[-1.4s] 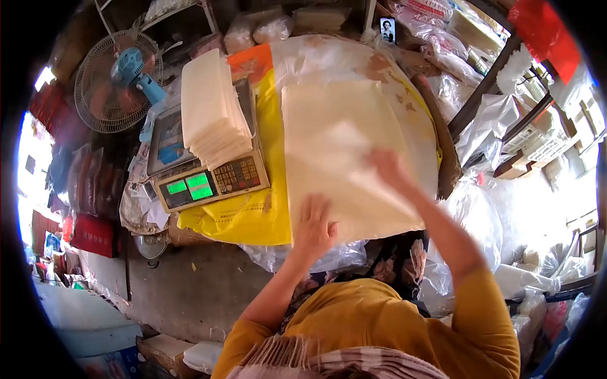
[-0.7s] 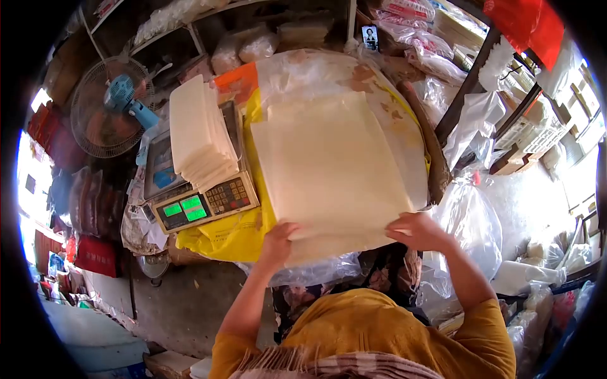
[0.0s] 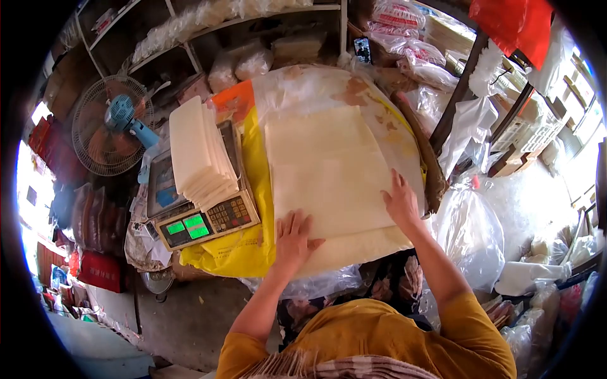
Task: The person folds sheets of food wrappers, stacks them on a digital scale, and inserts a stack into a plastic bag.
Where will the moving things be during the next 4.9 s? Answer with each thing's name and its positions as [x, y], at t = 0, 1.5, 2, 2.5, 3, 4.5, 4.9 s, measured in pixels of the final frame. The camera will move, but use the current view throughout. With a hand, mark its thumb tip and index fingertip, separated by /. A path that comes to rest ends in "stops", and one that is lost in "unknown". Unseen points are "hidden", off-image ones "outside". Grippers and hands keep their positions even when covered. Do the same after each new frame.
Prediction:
cream wrapper sheet: [334, 199] [324, 205] [328, 196] [330, 197] [258, 157] [191, 136] [191, 136]
cream wrapper sheet: hidden hidden hidden hidden [332, 198] [330, 187] [332, 183]
left hand: [320, 241]/[309, 218] [308, 242]/[306, 219] [299, 199]/[281, 181] [317, 204]/[306, 183] [259, 207]/[229, 175] [286, 265]/[280, 249] [322, 245]/[318, 228]
right hand: [382, 191]/[390, 172] [358, 234]/[355, 197] [367, 192]/[381, 197] [358, 199]/[360, 174] [318, 204]/[317, 169] [303, 261]/[302, 257] [330, 246]/[324, 231]

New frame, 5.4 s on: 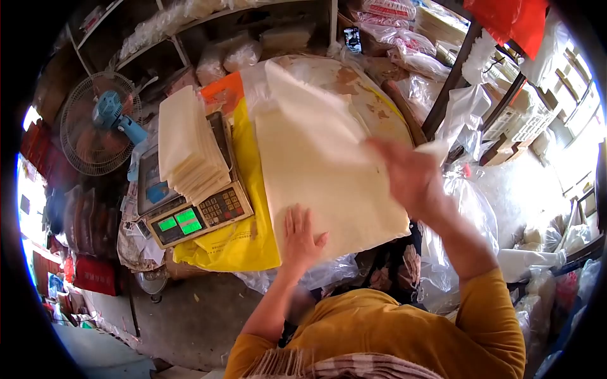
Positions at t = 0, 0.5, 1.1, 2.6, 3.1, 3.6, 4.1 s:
cream wrapper sheet: [332, 123] [323, 184] [321, 184] [321, 190] [324, 191] [327, 184] [300, 172]
left hand: [322, 233]/[305, 210] [293, 246]/[298, 237] [286, 211]/[268, 196] [294, 218]/[271, 197] [292, 219]/[285, 209] [318, 195]/[303, 173] [297, 216]/[280, 187]
right hand: [391, 163]/[370, 146] [406, 236]/[392, 226] [371, 169]/[378, 162] [360, 198]/[364, 195] [369, 224]/[362, 199] [349, 188]/[350, 161] [336, 227]/[336, 209]

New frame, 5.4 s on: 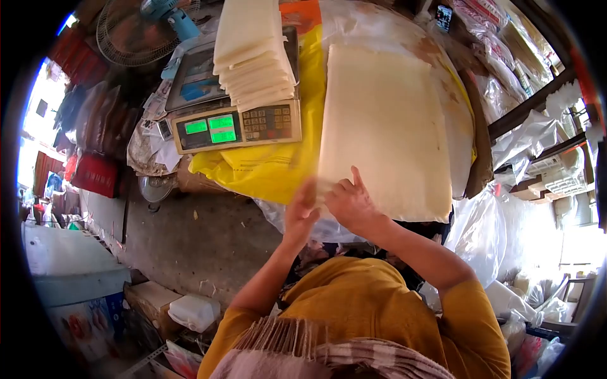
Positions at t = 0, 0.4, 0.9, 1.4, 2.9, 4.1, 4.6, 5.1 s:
cream wrapper sheet: [384, 133] [383, 129] [389, 131] [433, 117] [418, 157] [438, 143] [504, 64] [398, 163]
cream wrapper sheet: hidden hidden hidden hidden [337, 136] [342, 134] [319, 131] [319, 131]
left hand: [322, 209]/[311, 179] [319, 211]/[314, 180] [367, 183]/[355, 152] [364, 180]/[353, 146] [381, 198]/[385, 191] [387, 157]/[388, 135] [389, 153]/[391, 133] [402, 167]/[406, 142]
right hand: [337, 204]/[335, 202] [342, 186]/[345, 188] [388, 163]/[383, 149] [460, 175]/[454, 148] [401, 203]/[399, 201] [464, 165]/[461, 163] [551, 131]/[543, 106] [429, 125]/[429, 114]

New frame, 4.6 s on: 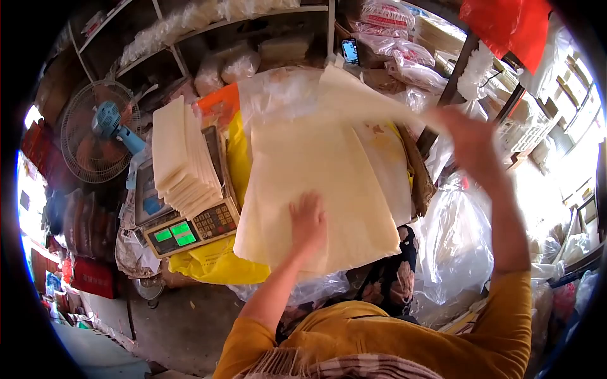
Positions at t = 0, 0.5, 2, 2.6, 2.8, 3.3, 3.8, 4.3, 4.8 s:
cream wrapper sheet: [365, 99] [332, 219] [321, 217] [338, 209] [340, 207] [340, 202] [340, 198] [331, 197] [264, 200]
left hand: [321, 214]/[317, 195] [337, 221]/[333, 198] [339, 221]/[333, 198] [301, 194]/[299, 183] [315, 217]/[314, 198] [305, 225]/[309, 212] [325, 199]/[315, 182] [314, 195]/[302, 179] [282, 252]/[261, 229]
right hand: [450, 129]/[429, 110] [348, 174]/[347, 163] [380, 128]/[373, 120] [382, 232]/[383, 231] [378, 220]/[382, 217] [372, 236]/[372, 219] [371, 197]/[382, 177] [354, 211]/[363, 191] [310, 236]/[307, 216]

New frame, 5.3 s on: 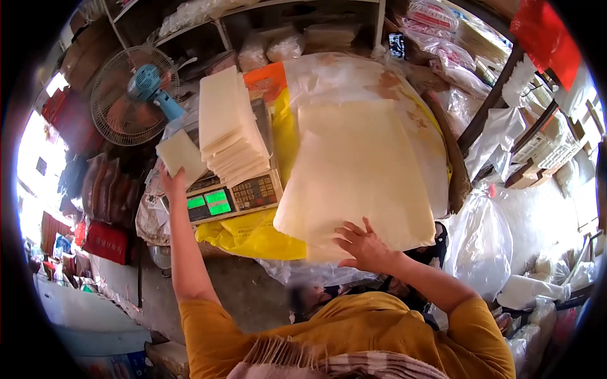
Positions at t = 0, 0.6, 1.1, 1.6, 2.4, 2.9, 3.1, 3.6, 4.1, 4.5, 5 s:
cream wrapper sheet: [220, 106] [220, 106] [220, 106] [220, 106] [220, 106] [220, 106] [220, 106] [220, 106] [240, 102] [230, 71] [221, 106]
cream wrapper sheet: [182, 157] [182, 159] [182, 159] [182, 159] [182, 159] [182, 159] [182, 159] [185, 158] [166, 116] [229, 124] hidden
cream wrapper sheet: [346, 194] [358, 183] [351, 197] [351, 186] [330, 197] [159, 234] [155, 208] [160, 208] [164, 208] stops
left hand: [176, 170]/[162, 159] [289, 216]/[295, 210] [341, 236]/[333, 208] [325, 184]/[314, 170] [338, 231]/[321, 209] [168, 243]/[146, 244] [160, 221]/[142, 212] [175, 165]/[157, 157] [154, 128]/[147, 120] [211, 116]/[208, 107] [211, 182]/[229, 179]
right hand: [340, 265]/[338, 239] [378, 251]/[375, 230] [392, 216]/[400, 199] [391, 192]/[399, 190] [356, 236]/[356, 220] [373, 210]/[373, 191] [373, 209]/[372, 190] [341, 178]/[344, 166] [247, 92]/[250, 92] [247, 74]/[243, 63] [232, 106]/[238, 87]

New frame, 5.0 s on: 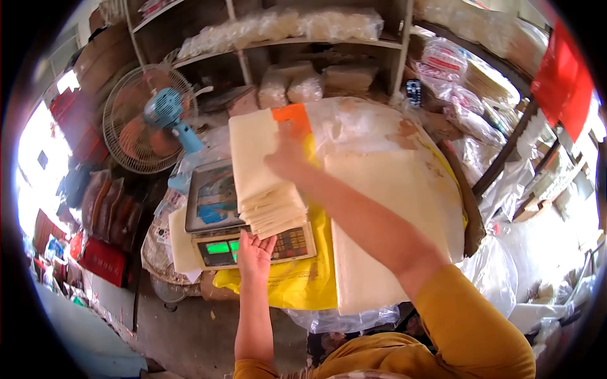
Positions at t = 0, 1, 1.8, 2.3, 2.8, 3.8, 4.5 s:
stack of folded wrappers: [267, 177] [388, 223] [397, 203] [404, 202] [402, 213] stops
left hand: [241, 231]/[260, 229] [371, 216]/[373, 219] [374, 207]/[378, 201] [378, 217]/[388, 212] [398, 186]/[397, 167] [420, 219]/[429, 187] [453, 273]/[441, 253]
right hand: [271, 154]/[276, 134] [407, 211]/[396, 209] [430, 205]/[416, 191] [416, 224]/[414, 201] [381, 248]/[385, 215] [496, 210]/[505, 207] [450, 286]/[450, 281]

